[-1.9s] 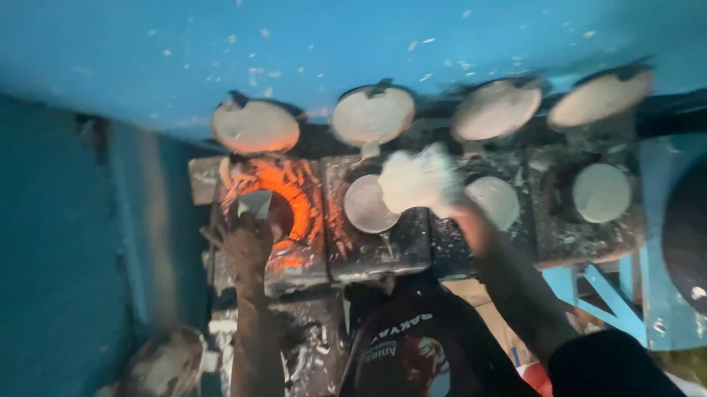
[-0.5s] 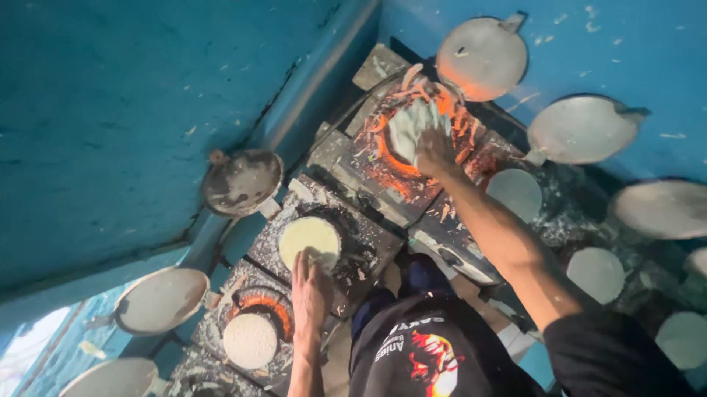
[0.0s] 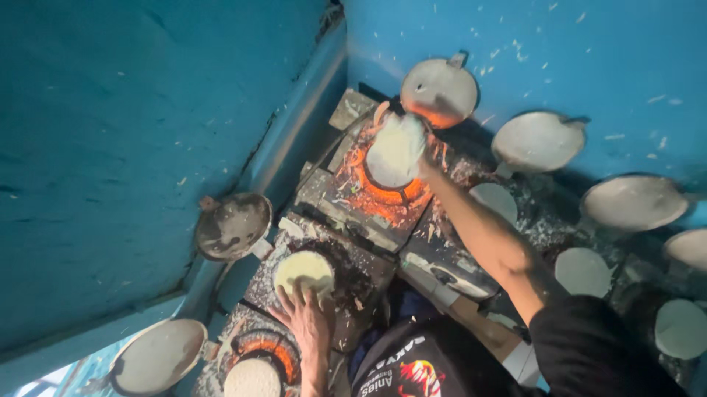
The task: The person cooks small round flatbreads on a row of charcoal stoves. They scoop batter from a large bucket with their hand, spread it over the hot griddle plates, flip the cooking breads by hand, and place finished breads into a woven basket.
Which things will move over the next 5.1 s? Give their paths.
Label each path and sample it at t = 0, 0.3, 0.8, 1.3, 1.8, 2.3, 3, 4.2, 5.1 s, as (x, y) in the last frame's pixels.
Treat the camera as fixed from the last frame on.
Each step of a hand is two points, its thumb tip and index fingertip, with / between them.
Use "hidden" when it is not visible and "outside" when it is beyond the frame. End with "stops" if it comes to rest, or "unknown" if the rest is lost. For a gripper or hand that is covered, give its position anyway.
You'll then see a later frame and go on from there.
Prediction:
lump of white sticky dough: (398, 146) (379, 165) (421, 142) (388, 261) (293, 277) (302, 253) (306, 259) (333, 323) outside
pale yellow round flatbread stack: (304, 276) (302, 277) (299, 281) (299, 266) (247, 383) (251, 377) (252, 374) outside outside
left hand: (329, 302)/(313, 285) (322, 306)/(311, 292) (328, 319)/(307, 296) (305, 289)/(288, 276) outside/(249, 384) (291, 390)/(261, 380) (285, 392)/(268, 384) outside outside/(239, 383)
right hand: (385, 163)/(378, 146) (377, 169)/(367, 153) (418, 146)/(413, 134) (376, 254)/(363, 253) (277, 297)/(269, 282) (301, 273)/(308, 264) (293, 273)/(297, 260) (320, 300)/(303, 306) (336, 379)/(314, 395)

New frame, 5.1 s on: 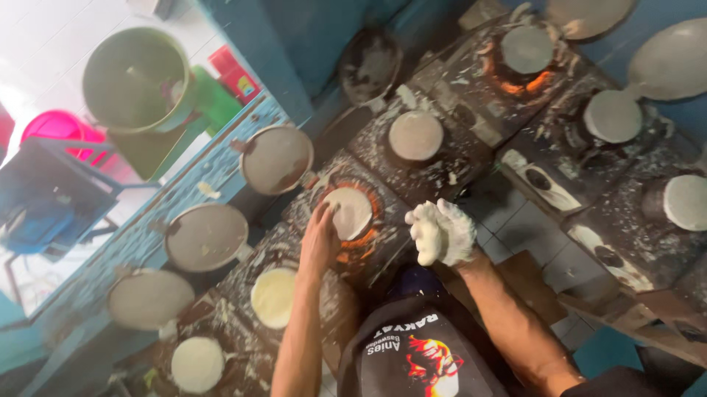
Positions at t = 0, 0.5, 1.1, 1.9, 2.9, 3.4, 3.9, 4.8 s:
lump of white sticky dough: (439, 233) (502, 221) (471, 199) (409, 192) (355, 209) (361, 175) (383, 174) (295, 291)
pale yellow round flatbread stack: (276, 297) (276, 297) (276, 297) (276, 297) (279, 292) (278, 292) (279, 295) (162, 334)
thin white round flatbread: (348, 213) (348, 218) (353, 217) (235, 282) hidden hidden hidden hidden
left hand: (329, 228)/(335, 205) (332, 208)/(353, 190) (343, 210)/(340, 190) (263, 296)/(248, 290) (319, 294)/(300, 289) (317, 305)/(295, 297) (321, 312)/(297, 303) (181, 363)/(169, 352)
right hand: (443, 201)/(418, 211) (506, 208)/(472, 209) (472, 181)/(443, 184) (393, 176)/(387, 183) (346, 230)/(344, 215) (353, 176)/(349, 173) (393, 153)/(370, 162) (289, 308)/(279, 297)

